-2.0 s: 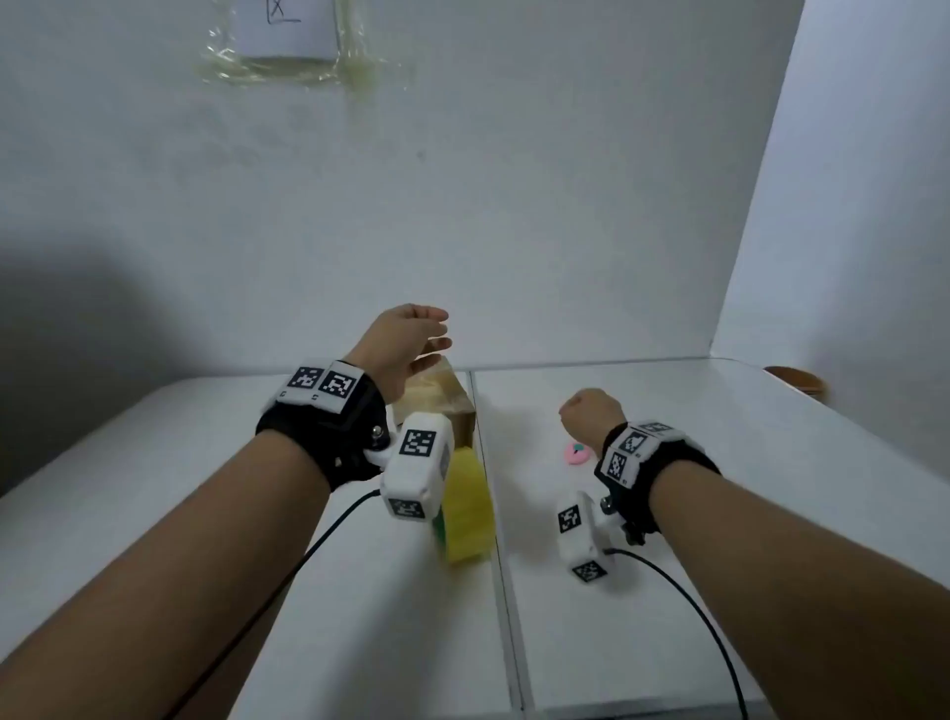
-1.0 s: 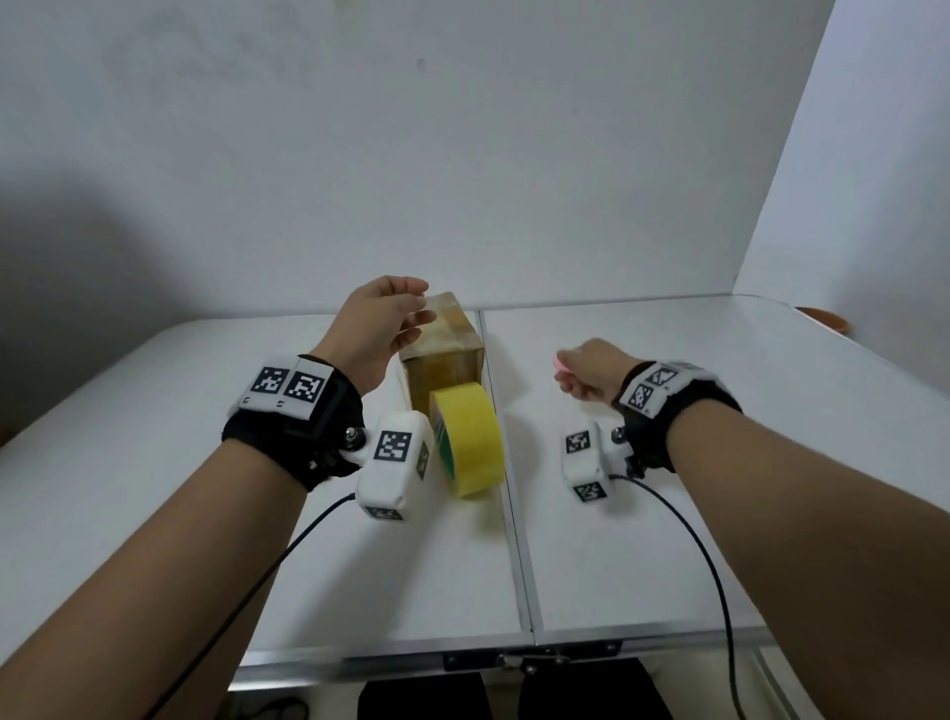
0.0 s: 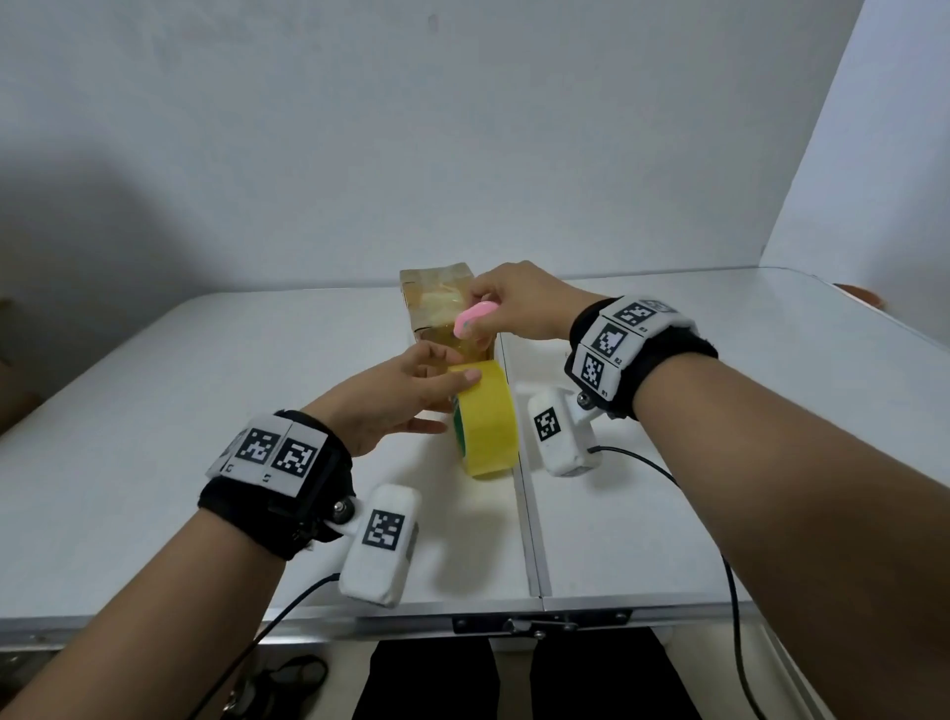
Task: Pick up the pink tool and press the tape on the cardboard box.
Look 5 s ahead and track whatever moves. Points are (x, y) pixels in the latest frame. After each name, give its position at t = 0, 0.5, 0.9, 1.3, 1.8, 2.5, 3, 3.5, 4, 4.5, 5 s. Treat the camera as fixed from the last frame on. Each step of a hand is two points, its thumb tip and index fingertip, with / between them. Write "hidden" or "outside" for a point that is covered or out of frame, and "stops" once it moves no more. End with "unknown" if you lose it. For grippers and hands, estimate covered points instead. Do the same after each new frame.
pink oval cutter tool: (475, 316) (477, 331) (477, 333) (476, 341) (475, 345) (469, 352) (474, 359) (472, 346) (478, 354) (471, 351) (451, 284)
yellow tape roll: (484, 417) (483, 427) (488, 431) (487, 436) (482, 435) (479, 437) (479, 436) (474, 437) (483, 440) (461, 468) (372, 421)
small cardboard box: (442, 315) (442, 315) (442, 315) (442, 315) (442, 315) (442, 315) (442, 315) (442, 315) (442, 315) (442, 315) (413, 341)
left hand: (478, 375)/(466, 368) (479, 407)/(486, 372) (472, 370)/(479, 384) (472, 387)/(488, 384) (464, 382)/(486, 382) (463, 386)/(485, 384) (463, 383)/(484, 383) (458, 388)/(483, 385) (475, 387)/(490, 390) (469, 432)/(484, 418) (382, 407)/(400, 369)
right hand: (462, 335)/(472, 326) (466, 347)/(466, 341) (465, 348)/(466, 342) (463, 356)/(466, 354) (469, 362)/(466, 354) (465, 372)/(461, 367) (470, 367)/(468, 364) (471, 364)/(473, 358) (471, 368)/(469, 356) (466, 365)/(466, 356) (448, 285)/(451, 275)

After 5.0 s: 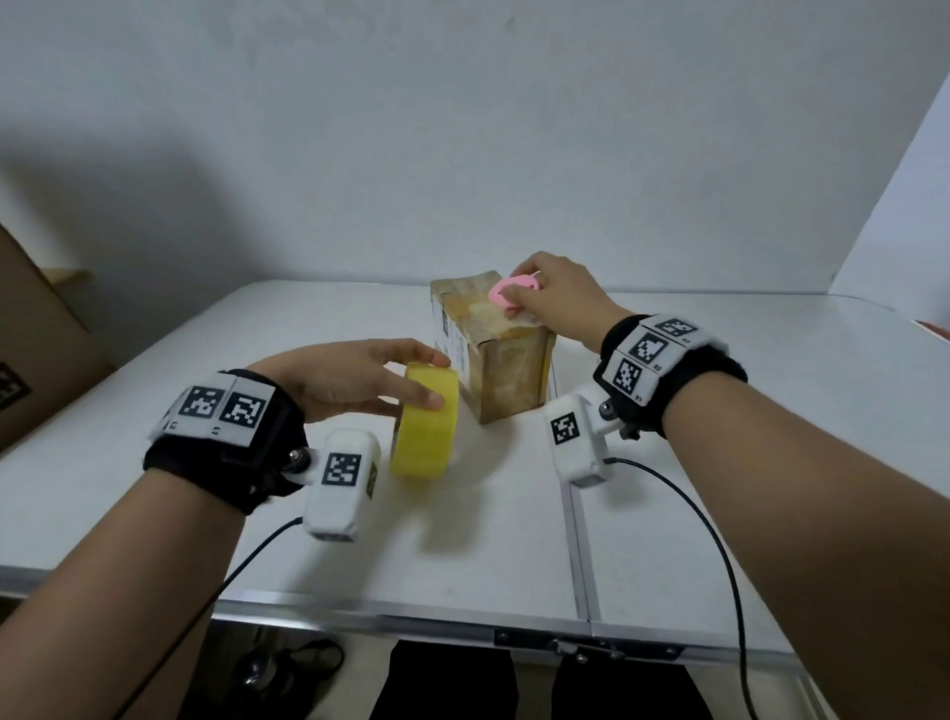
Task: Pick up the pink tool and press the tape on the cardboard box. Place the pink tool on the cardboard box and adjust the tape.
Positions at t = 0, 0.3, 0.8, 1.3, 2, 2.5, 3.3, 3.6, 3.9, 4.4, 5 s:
pink oval cutter tool: (512, 290) (500, 290) (494, 302) (504, 307) stops
yellow tape roll: (426, 420) (397, 383) (417, 384) (422, 388) (424, 390) (426, 390) (426, 394) (425, 393) (397, 378) (405, 410) (577, 444)
left hand: (438, 407)/(456, 370) (426, 384)/(426, 329) (462, 286)/(440, 321) (479, 326)/(447, 335) (480, 327)/(448, 335) (480, 326)/(450, 333) (480, 324)/(454, 335) (481, 324)/(453, 338) (401, 311)/(404, 321) (404, 342)/(416, 337) (569, 385)/(563, 360)
right hand: (509, 290)/(511, 280) (499, 289)/(502, 286) (481, 291)/(493, 303) (493, 367)/(489, 350) (474, 394)/(497, 365) (467, 389)/(531, 362) (503, 409)/(521, 378) (514, 396)/(525, 370) (534, 412)/(521, 365) (565, 354)/(555, 344) (590, 353)/(581, 377)

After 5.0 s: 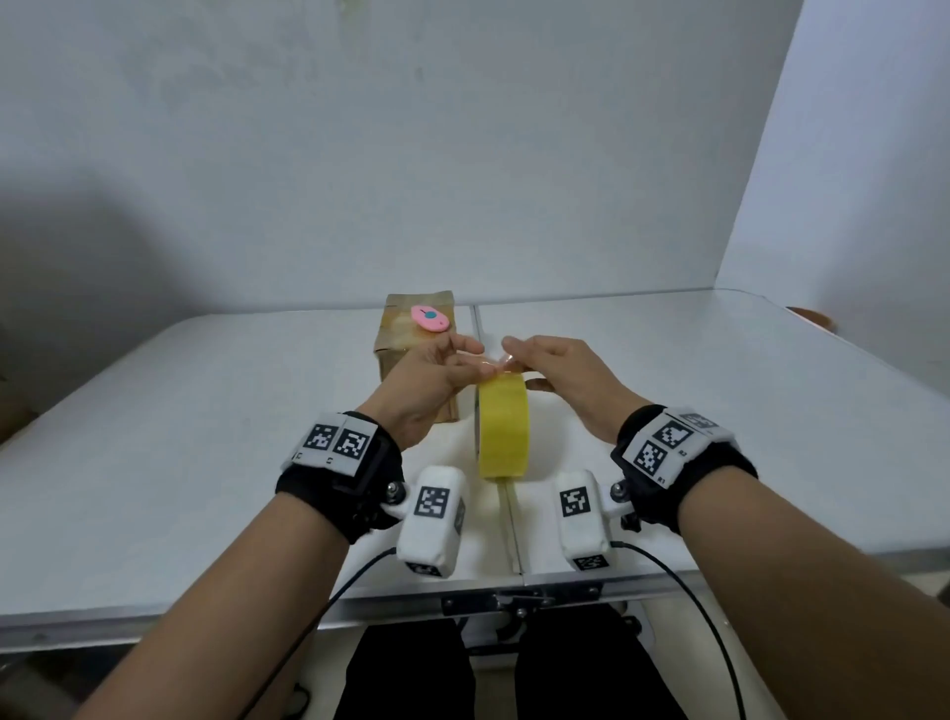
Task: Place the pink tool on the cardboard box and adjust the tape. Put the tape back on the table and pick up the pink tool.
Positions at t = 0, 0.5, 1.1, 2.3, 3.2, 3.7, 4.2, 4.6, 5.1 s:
yellow tape roll: (502, 425) (536, 413) (539, 410) (539, 412) (546, 419) (560, 430) (602, 355) (594, 360) (589, 343)
left hand: (490, 375)/(483, 354) (518, 356)/(493, 343) (517, 356)/(502, 335) (516, 348)/(514, 354) (514, 355)/(511, 359) (521, 378)/(523, 375) (518, 300)/(527, 299) (516, 299)/(524, 293) (344, 279)/(354, 275)
right hand: (504, 345)/(500, 368) (524, 355)/(536, 359) (533, 349)/(533, 353) (534, 356)/(526, 357) (527, 369)/(532, 368) (530, 367)/(544, 364) (585, 355)/(587, 339) (572, 360)/(585, 346) (407, 306)/(413, 294)

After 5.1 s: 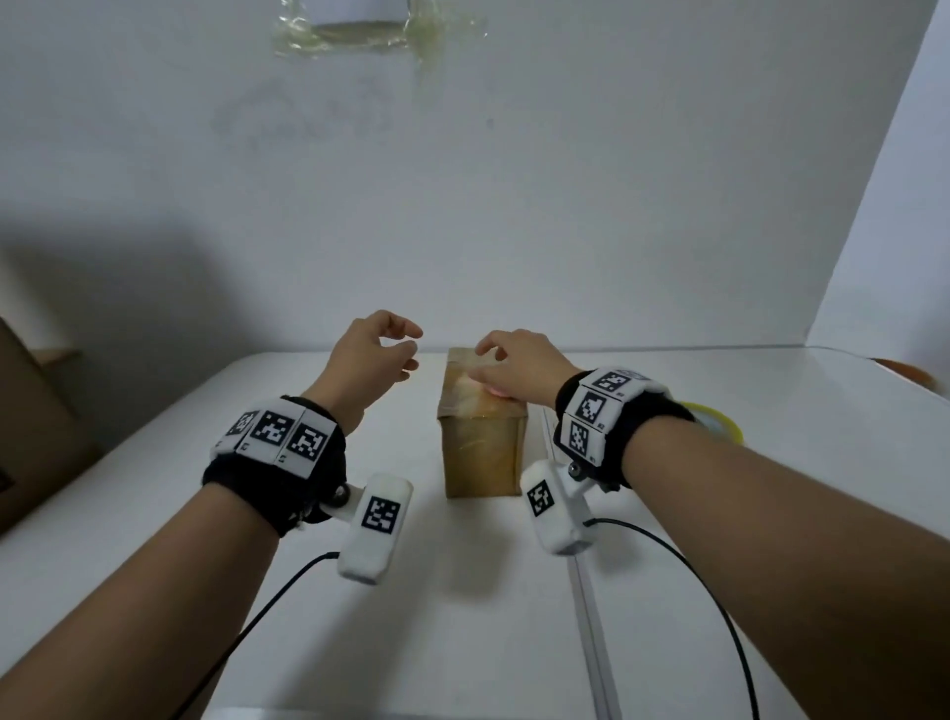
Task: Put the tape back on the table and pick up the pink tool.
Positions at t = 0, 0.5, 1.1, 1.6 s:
pink oval cutter tool: (497, 390) (483, 371) (593, 306) (697, 397)
left hand: (409, 340)/(419, 336) (396, 350)/(407, 344) (466, 341)/(479, 334) (624, 369)/(639, 365)
right hand: (473, 369)/(478, 353) (467, 385)/(466, 369) (581, 310)/(583, 294) (688, 398)/(690, 384)

